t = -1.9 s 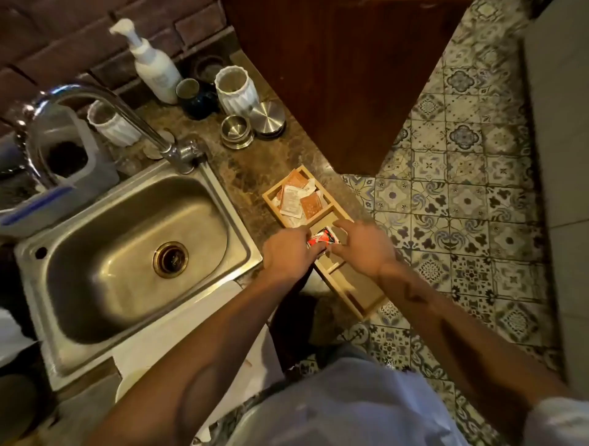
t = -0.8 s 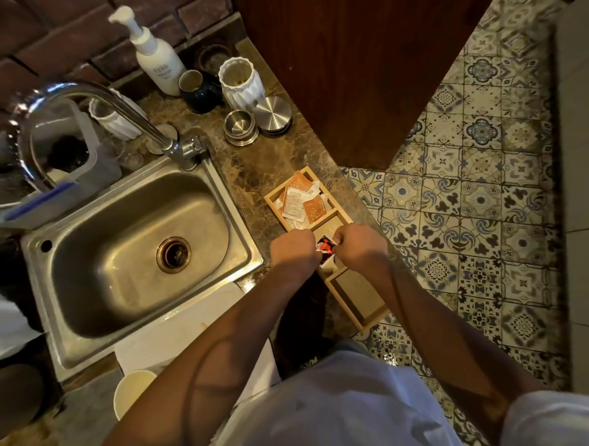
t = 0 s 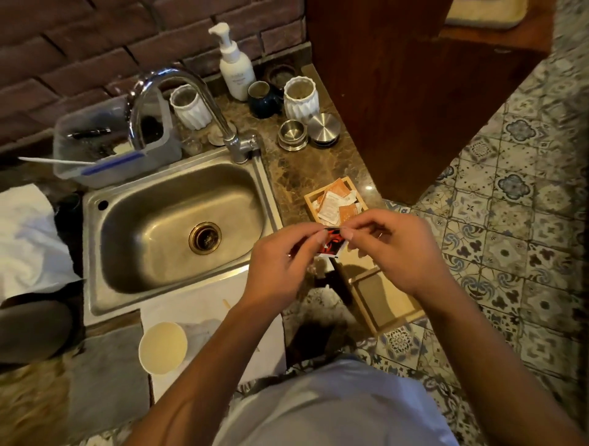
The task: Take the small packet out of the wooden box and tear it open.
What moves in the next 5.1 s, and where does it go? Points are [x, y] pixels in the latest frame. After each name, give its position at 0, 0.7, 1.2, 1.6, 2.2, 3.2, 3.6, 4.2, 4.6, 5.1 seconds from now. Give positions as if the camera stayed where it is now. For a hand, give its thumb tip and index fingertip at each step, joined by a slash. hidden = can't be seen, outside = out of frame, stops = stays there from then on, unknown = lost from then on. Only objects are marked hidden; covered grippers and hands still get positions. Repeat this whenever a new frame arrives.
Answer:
small red and black packet: [330, 243] [139, 332] [25, 407] [34, 395] [71, 365] [86, 377] [73, 375] [79, 364] [84, 362] [67, 382]
left hand: [320, 232]/[327, 224] [104, 330]/[114, 321] outside outside/[19, 384] [39, 358]/[61, 350] [48, 372]/[65, 367] [38, 369]/[60, 362] [52, 351]/[68, 344] [49, 344]/[72, 344] [36, 360]/[63, 354]
right hand: [345, 233]/[342, 229] [163, 308]/[162, 300] [59, 396]/[62, 395] [59, 379]/[50, 377] [90, 356]/[94, 351] [100, 342]/[108, 341] [97, 346]/[103, 345] [95, 349]/[100, 343] [95, 344]/[103, 340] [80, 364]/[89, 364]

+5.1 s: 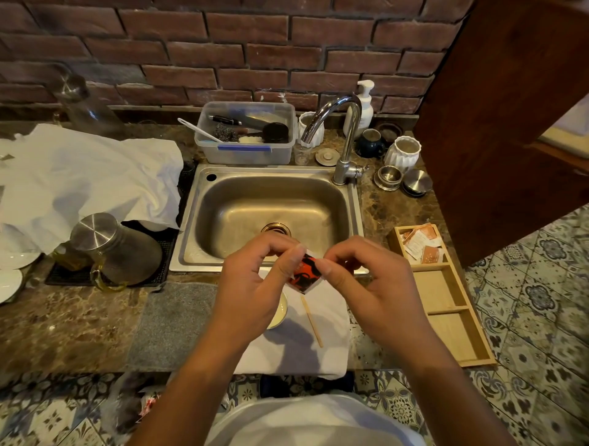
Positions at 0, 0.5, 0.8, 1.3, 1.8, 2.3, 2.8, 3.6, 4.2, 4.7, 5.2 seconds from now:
small red and black packet: [305, 273] [313, 276] [307, 277] [313, 277] [298, 275] [311, 269] [264, 309] [237, 325] [242, 310] [250, 291] [239, 297]
left hand: [298, 247]/[303, 253] [304, 257]/[318, 252] [297, 260]/[307, 263] [304, 263]/[310, 261] [297, 249]/[302, 265] [302, 277]/[310, 271] [270, 292]/[279, 294] [245, 302]/[253, 306] [245, 288]/[257, 297] [252, 286]/[263, 280] [248, 288]/[251, 300]
right hand: [321, 263]/[322, 266] [321, 262]/[325, 266] [320, 270]/[323, 272] [323, 265]/[327, 270] [326, 277]/[316, 255] [317, 282]/[312, 276] [284, 297]/[286, 299] [255, 304]/[256, 314] [253, 293]/[257, 299] [265, 280]/[266, 285] [261, 298]/[269, 309]

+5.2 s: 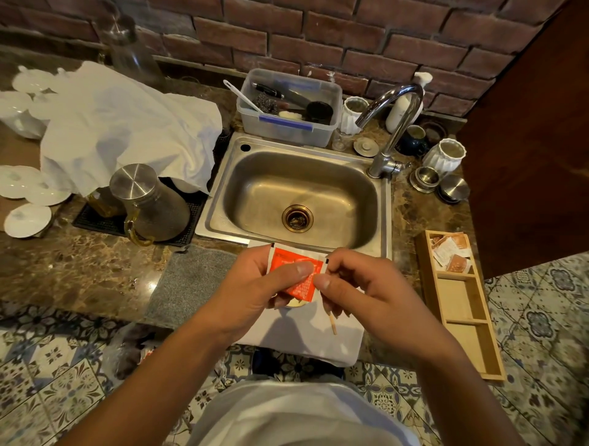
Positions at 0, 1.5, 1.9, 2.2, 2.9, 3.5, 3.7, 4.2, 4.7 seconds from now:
small red and black packet: [295, 273] [297, 269] [295, 268] [292, 269] [294, 268] [290, 267] [292, 266] [293, 263] [292, 259]
thin red packet strip: hidden hidden hidden hidden hidden [315, 269] [318, 268] [323, 264] [327, 258]
left hand: [308, 266]/[307, 278] [308, 272]/[308, 287] [308, 270]/[315, 286] [302, 267]/[309, 287] [307, 270]/[305, 293] [305, 270]/[307, 294] [305, 269]/[311, 287] [307, 265]/[313, 282] [306, 260]/[307, 286]
right hand: [318, 278]/[323, 290] [315, 282]/[315, 288] [315, 275]/[314, 287] [318, 278]/[314, 278] [315, 284]/[313, 284] [316, 277]/[314, 279] [319, 276]/[315, 275] [322, 273]/[318, 269] [321, 267]/[318, 263]

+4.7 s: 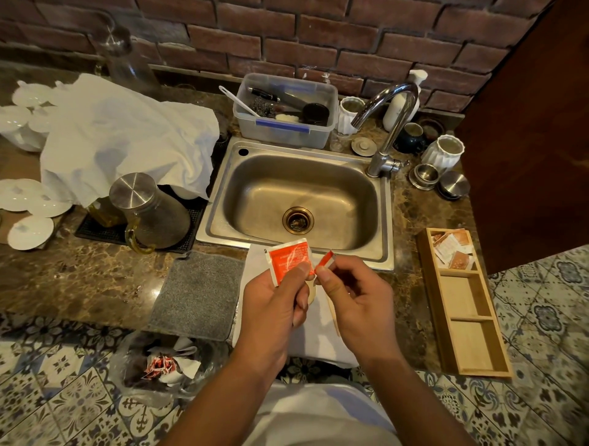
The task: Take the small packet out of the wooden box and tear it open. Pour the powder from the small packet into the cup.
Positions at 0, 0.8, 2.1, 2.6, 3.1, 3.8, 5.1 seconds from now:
small red and black packet: [290, 263] [272, 255] [307, 268] [332, 283] [326, 305] [308, 310] [299, 311]
thin red packet strip: [325, 261] [399, 255] [404, 318] hidden hidden hidden [395, 313]
left hand: [304, 264]/[307, 290] [278, 258]/[293, 277] [311, 272]/[327, 289] [330, 282]/[325, 313] [332, 295]/[316, 335] [298, 310]/[302, 323] [292, 304]/[284, 331]
right hand: [320, 270]/[317, 266] [391, 263]/[387, 266] [400, 324]/[400, 328] [384, 283]/[382, 268] [342, 304]/[336, 292] [318, 310]/[322, 313] [303, 307]/[316, 328]

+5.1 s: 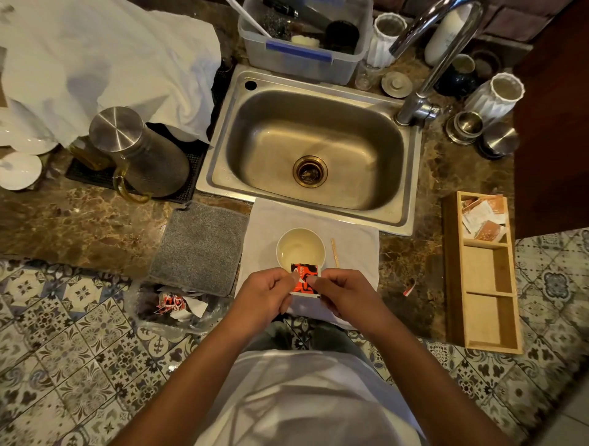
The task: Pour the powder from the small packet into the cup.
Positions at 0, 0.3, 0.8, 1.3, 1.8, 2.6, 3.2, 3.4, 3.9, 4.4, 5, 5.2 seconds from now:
left hand: [297, 272]/[287, 298] [296, 272]/[286, 298] [295, 272]/[290, 296] [298, 274]/[291, 299] [298, 275]/[288, 300] [298, 271]/[288, 296] [295, 266]/[285, 294] [296, 265]/[285, 293] [296, 265]/[285, 292] [297, 268]/[288, 290] stops
right hand: [309, 276]/[322, 299] [309, 275]/[323, 298] [309, 273]/[322, 297] [310, 275]/[325, 300] [312, 277]/[325, 303] [311, 272]/[324, 297] [308, 268]/[320, 293] [309, 266]/[321, 292] [309, 267]/[322, 293] [313, 268]/[322, 295] [318, 266]/[320, 287] [316, 263]/[325, 290]

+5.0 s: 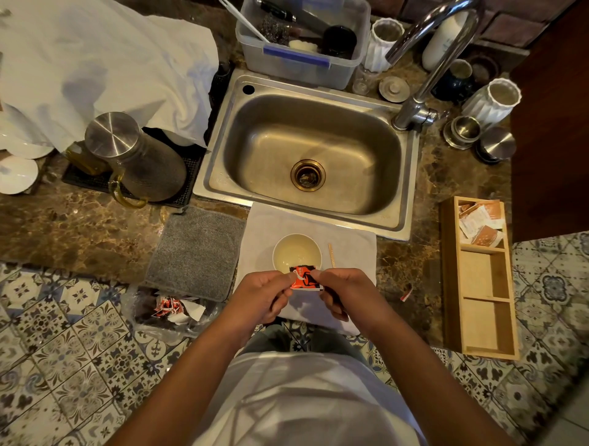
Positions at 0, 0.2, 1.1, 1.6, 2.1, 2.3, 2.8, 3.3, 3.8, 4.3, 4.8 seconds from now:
small red and black packet: [305, 278] [302, 275] [301, 273] [302, 282] [307, 288] [306, 284] [306, 275] [395, 290] [404, 305] [399, 310] [396, 310]
left hand: [294, 274]/[291, 295] [293, 272]/[288, 295] [296, 274]/[288, 298] [294, 273]/[293, 296] [297, 282]/[290, 300] [295, 279]/[291, 297] [302, 272]/[289, 299] [381, 296]/[381, 306] [396, 304]/[388, 318] [393, 309]/[385, 321] [389, 308]/[375, 311]
right hand: [314, 273]/[316, 294] [312, 269]/[321, 296] [307, 280]/[319, 298] [310, 279]/[314, 294] [313, 275]/[309, 289] [313, 271]/[309, 289] [311, 285]/[324, 308] [399, 306]/[398, 331] [404, 316]/[406, 333] [400, 318]/[405, 336] [402, 322]/[405, 339]

